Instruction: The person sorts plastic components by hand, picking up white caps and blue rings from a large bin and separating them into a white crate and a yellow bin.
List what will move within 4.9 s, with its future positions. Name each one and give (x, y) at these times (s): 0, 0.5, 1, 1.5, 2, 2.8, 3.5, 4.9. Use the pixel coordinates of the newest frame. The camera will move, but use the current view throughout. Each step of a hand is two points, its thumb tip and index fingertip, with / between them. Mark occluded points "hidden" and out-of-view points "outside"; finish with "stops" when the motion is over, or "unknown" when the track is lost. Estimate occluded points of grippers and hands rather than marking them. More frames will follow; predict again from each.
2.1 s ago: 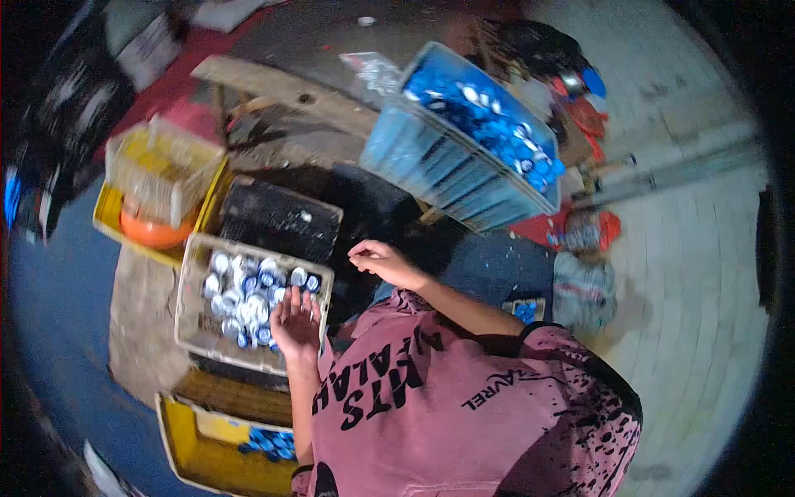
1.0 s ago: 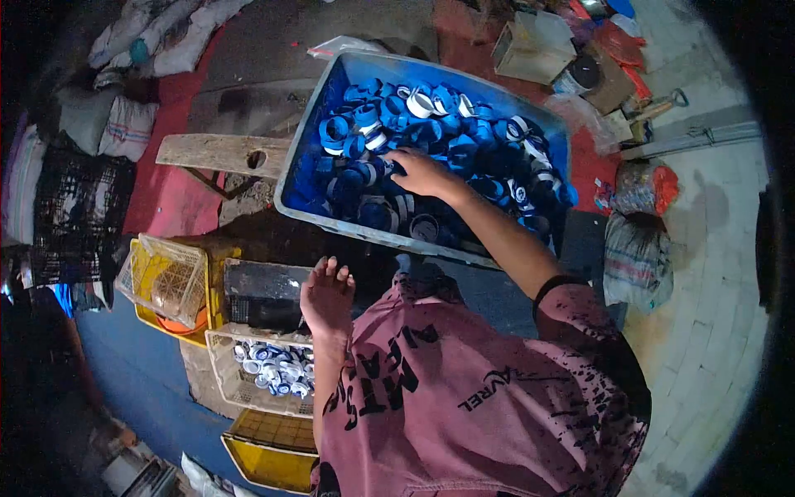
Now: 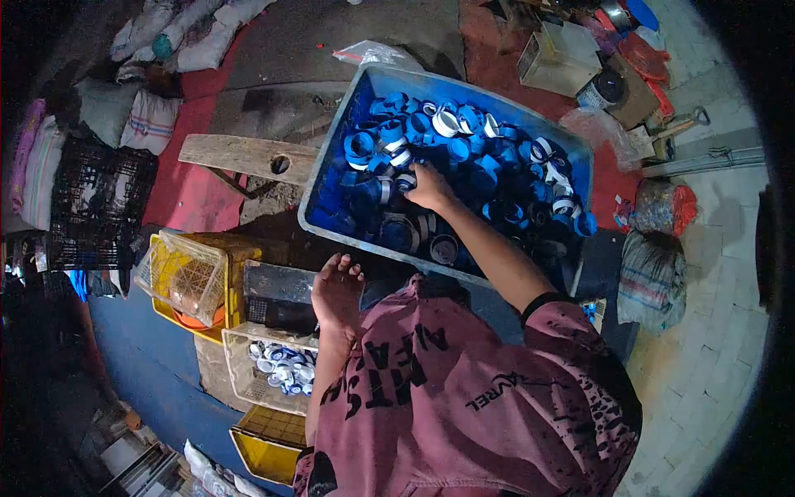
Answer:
white cap with blue top: (407, 183) (420, 181) (412, 206) (407, 215) (394, 211) (367, 183) (339, 189) (330, 198)
white round cap: hidden (431, 180) (425, 205) (428, 211) (416, 205) (399, 214) (356, 225) (350, 235)
left hand: (325, 267)/(338, 257) (317, 246)/(332, 239) (423, 226)/(412, 192) (427, 236)/(410, 205) (413, 231)/(390, 202) (341, 186)/(375, 176) (312, 195)/(346, 183) (303, 203)/(332, 189)
right hand: (406, 191)/(412, 167) (428, 187)/(420, 175) (430, 207)/(421, 189) (426, 209)/(423, 195) (416, 210)/(415, 193) (411, 196)/(396, 200) (398, 183)/(398, 179) (399, 195)/(409, 168)

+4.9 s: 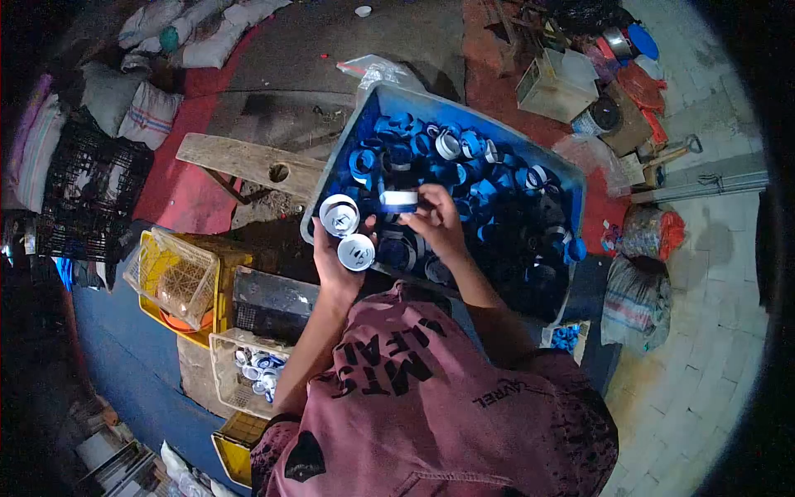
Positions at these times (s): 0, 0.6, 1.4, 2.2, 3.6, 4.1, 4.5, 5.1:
white cap with blue top: (339, 215) (329, 253) (264, 397) (244, 420) hidden hidden hidden hidden
white round cap: (356, 252) (354, 287) (289, 402) (259, 425) hidden hidden hidden hidden
white cap with blue band: (399, 200) (365, 249) (267, 391) (235, 414) hidden hidden hidden hidden
left hand: (313, 218)/(342, 207) (302, 263)/(329, 244) (259, 409)/(260, 391) (247, 435)/(249, 416) (271, 380)/(275, 374) (343, 306)/(359, 299) (361, 296)/(379, 283) (387, 277)/(386, 269)
right hand: (406, 216)/(416, 191) (376, 244)/(363, 224) (262, 391)/(256, 380) (234, 414)/(237, 410) (314, 365)/(314, 358) (425, 237)/(425, 227) (396, 222)/(394, 187) (413, 233)/(414, 187)

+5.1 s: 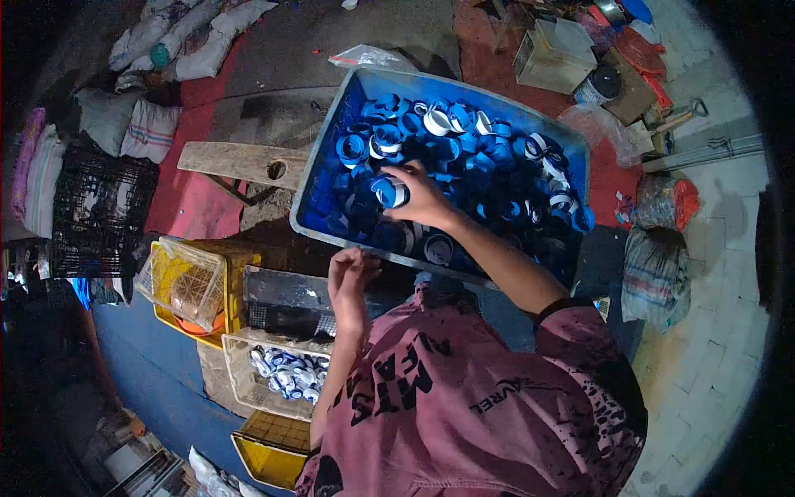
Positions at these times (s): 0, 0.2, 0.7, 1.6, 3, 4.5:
white cap with light blue top: (389, 191) (389, 202) (406, 203) (402, 215) (374, 215) (355, 232)
white round cap: hidden (405, 204) (426, 212) (439, 198) (391, 243) (374, 260)
left hand: (357, 259)/(357, 251) (387, 225)/(378, 217) (413, 212)/(404, 210) (394, 212)/(406, 210) (348, 211)/(384, 203) (329, 228)/(362, 219)
right hand: (389, 214)/(385, 168) (399, 224)/(393, 174) (415, 234)/(418, 179) (430, 217)/(445, 178) (396, 271)/(401, 219) (427, 227)/(416, 213)

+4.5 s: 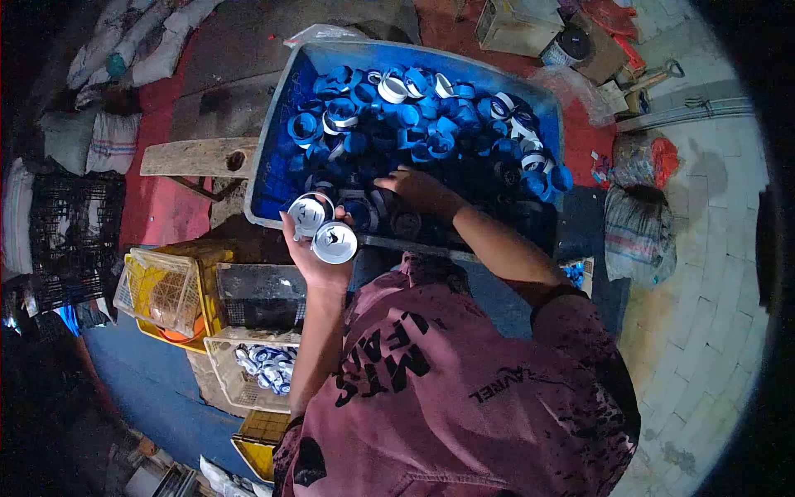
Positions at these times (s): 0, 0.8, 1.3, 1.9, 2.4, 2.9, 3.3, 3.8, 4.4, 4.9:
white cap with light blue top: (309, 215) (312, 216) (311, 215) (312, 214) (327, 202) (358, 184) (365, 177) (356, 171) (347, 178) (330, 181)
white round cap: (334, 242) (339, 245) (338, 244) (340, 242) (351, 236) (383, 226) (397, 205) (412, 206) stops
navy and white cap with strap: hidden hidden (395, 184) (401, 173) (402, 166) (396, 162) (402, 154) (402, 160) (412, 162) (404, 182)
left hand: (281, 215)/(315, 199) (283, 215)/(316, 200) (284, 214)/(316, 200) (284, 214)/(315, 198) (295, 197)/(331, 186) (339, 173)/(367, 163) (346, 172)/(370, 162) (341, 165)/(355, 155) (335, 169)/(348, 164) (315, 170)/(327, 164)
right hand: (392, 199)/(379, 185) (391, 203)/(388, 187) (393, 177)/(396, 171) (407, 168)/(401, 157) (412, 167)/(398, 148) (413, 155)/(401, 139) (418, 154)/(411, 135) (431, 166)/(414, 145) (461, 157)/(440, 136) (461, 187)/(442, 174)

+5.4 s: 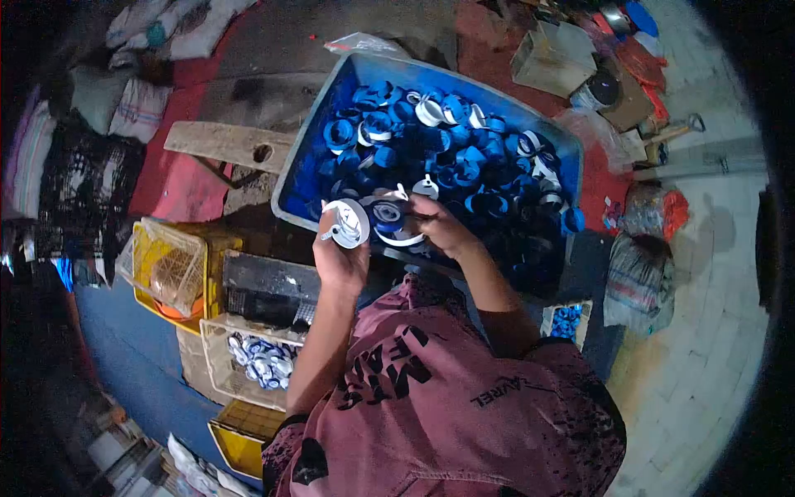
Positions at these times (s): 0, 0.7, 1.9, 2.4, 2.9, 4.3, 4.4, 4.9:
white cap with light blue top: (347, 224) (257, 357) (242, 409) (246, 412) (239, 409) hidden hidden hidden
navy and white cap with strap: (389, 216) (260, 336) (247, 406) (249, 403) (242, 395) hidden hidden hidden
white round cap: (425, 189) (425, 189) (425, 189) (425, 189) (425, 189) (425, 189) (425, 189) (393, 218)
left hand: (327, 211)/(336, 205) (241, 359)/(245, 341) (240, 415)/(236, 406) (244, 415)/(241, 409) (234, 412)/(233, 406) (252, 361)/(257, 353) (241, 358)/(244, 352) (243, 328)/(256, 316)
right hand: (402, 225)/(391, 193) (268, 346)/(242, 323) (244, 410)/(241, 396) (239, 392)/(239, 390) (248, 393)/(247, 387) (276, 336)/(275, 326) (260, 358)/(258, 346) (383, 252)/(382, 242)

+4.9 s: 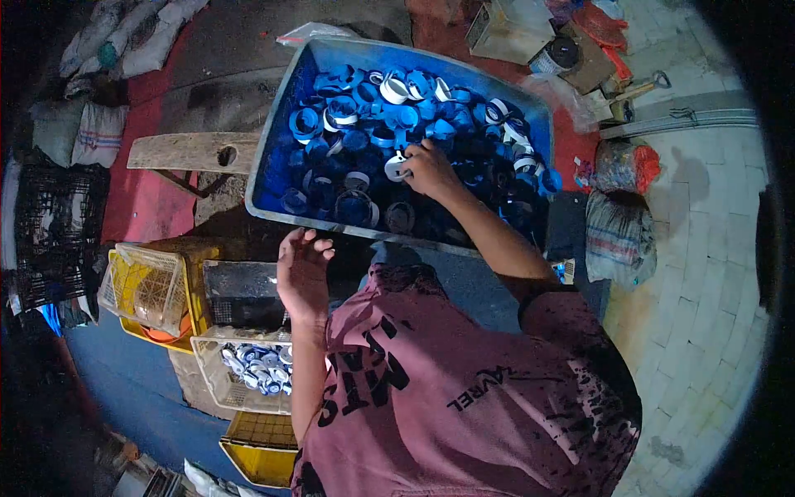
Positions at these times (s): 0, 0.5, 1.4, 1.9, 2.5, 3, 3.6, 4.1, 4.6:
white round cap: (399, 166) (342, 196) (324, 207) (334, 199) (323, 223) (297, 219) (242, 349) (253, 387) hidden
white cap with ring and tab: hidden hidden (397, 175) (349, 221) (336, 250) (301, 256) (241, 392) (253, 419) hidden
white cap with blue band: hidden hidden hidden hidden (358, 177) (342, 208) (233, 368) (234, 410) hidden
left hand: (286, 248)/(302, 231) (328, 179)/(340, 165) (301, 198)/(314, 171) (300, 201)/(321, 167) (288, 234)/(302, 199) (253, 248)/(264, 206) (218, 402)/(208, 370) (242, 432)/(233, 414) (243, 417)/(248, 394)
right hand: (408, 180)/(406, 170) (370, 203)/(361, 186) (401, 167)/(402, 159) (385, 206)/(379, 185) (364, 170)/(356, 161) (352, 207)/(332, 179) (235, 368)/(220, 354) (234, 412)/(230, 405) (249, 397)/(250, 392)

